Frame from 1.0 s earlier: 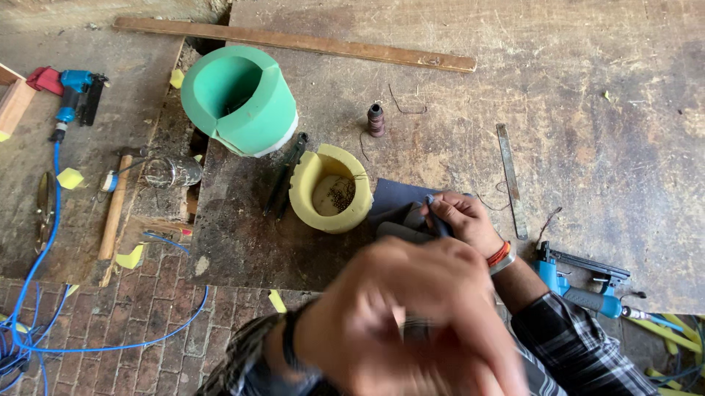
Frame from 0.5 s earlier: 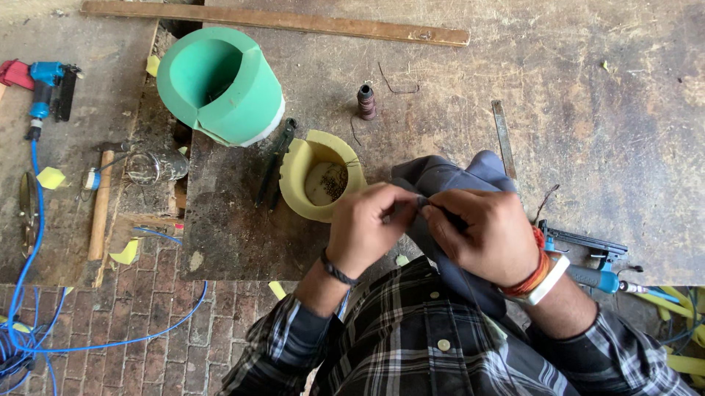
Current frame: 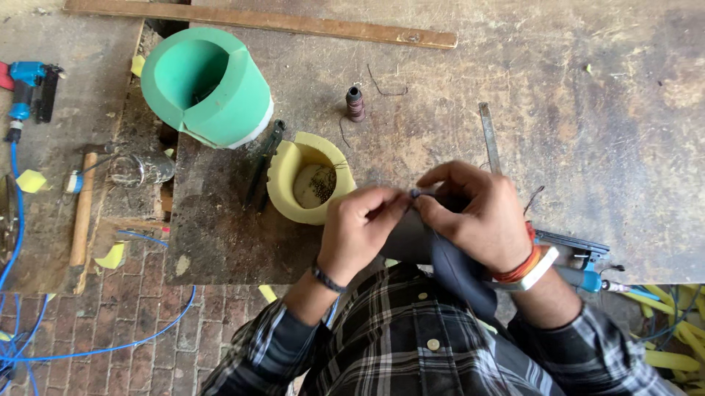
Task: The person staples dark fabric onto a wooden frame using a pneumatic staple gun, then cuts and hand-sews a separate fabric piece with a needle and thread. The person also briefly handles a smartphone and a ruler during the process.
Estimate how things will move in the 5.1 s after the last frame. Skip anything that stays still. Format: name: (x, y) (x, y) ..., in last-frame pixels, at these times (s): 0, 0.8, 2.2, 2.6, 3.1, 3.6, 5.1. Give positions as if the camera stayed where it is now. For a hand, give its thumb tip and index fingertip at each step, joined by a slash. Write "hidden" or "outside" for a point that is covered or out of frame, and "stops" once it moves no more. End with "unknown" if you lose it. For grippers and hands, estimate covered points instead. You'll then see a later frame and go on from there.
dark gray-blue fabric piece: (438, 244) (429, 238) (426, 237) (434, 246) (418, 247) (442, 222) (442, 222)
sewing needle with dark thread: (410, 197) (425, 196) (402, 216) (417, 198) hidden hidden hidden
left hand: (407, 203)/(410, 199) (431, 241)/(407, 208) (384, 191)/(390, 206) (417, 207)/(418, 219) (359, 143)/(368, 175) (342, 171)/(361, 201) (391, 209)/(402, 226)
right hand: (430, 199)/(432, 192) (420, 184)/(419, 180) (431, 183)/(438, 183) (434, 194)/(443, 194) (410, 280)/(406, 244) (500, 299)/(481, 304) (500, 196)/(490, 208)

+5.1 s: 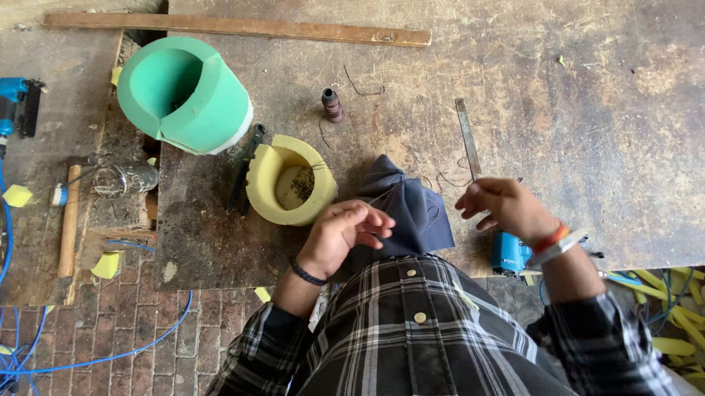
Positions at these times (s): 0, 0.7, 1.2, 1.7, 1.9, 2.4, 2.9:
sewing needle with dark thread: hidden (411, 217) (397, 215) (405, 201) hidden hidden hidden
blue pneumatic staple gun: (527, 253) (527, 253) (527, 253) (527, 253) (527, 253) (537, 242) (603, 176)
left hand: (362, 207)/(373, 223) (404, 221)/(418, 221) (379, 237)/(383, 252) (388, 206)/(392, 225) (379, 207)/(380, 190) (384, 224)/(374, 202) (393, 215)/(380, 208)
right hand: (471, 190)/(464, 202) (439, 215)/(434, 231) (485, 151)/(476, 154) (474, 121)/(467, 133) (487, 182)/(492, 183) (510, 276)/(510, 225) (561, 180)/(576, 149)

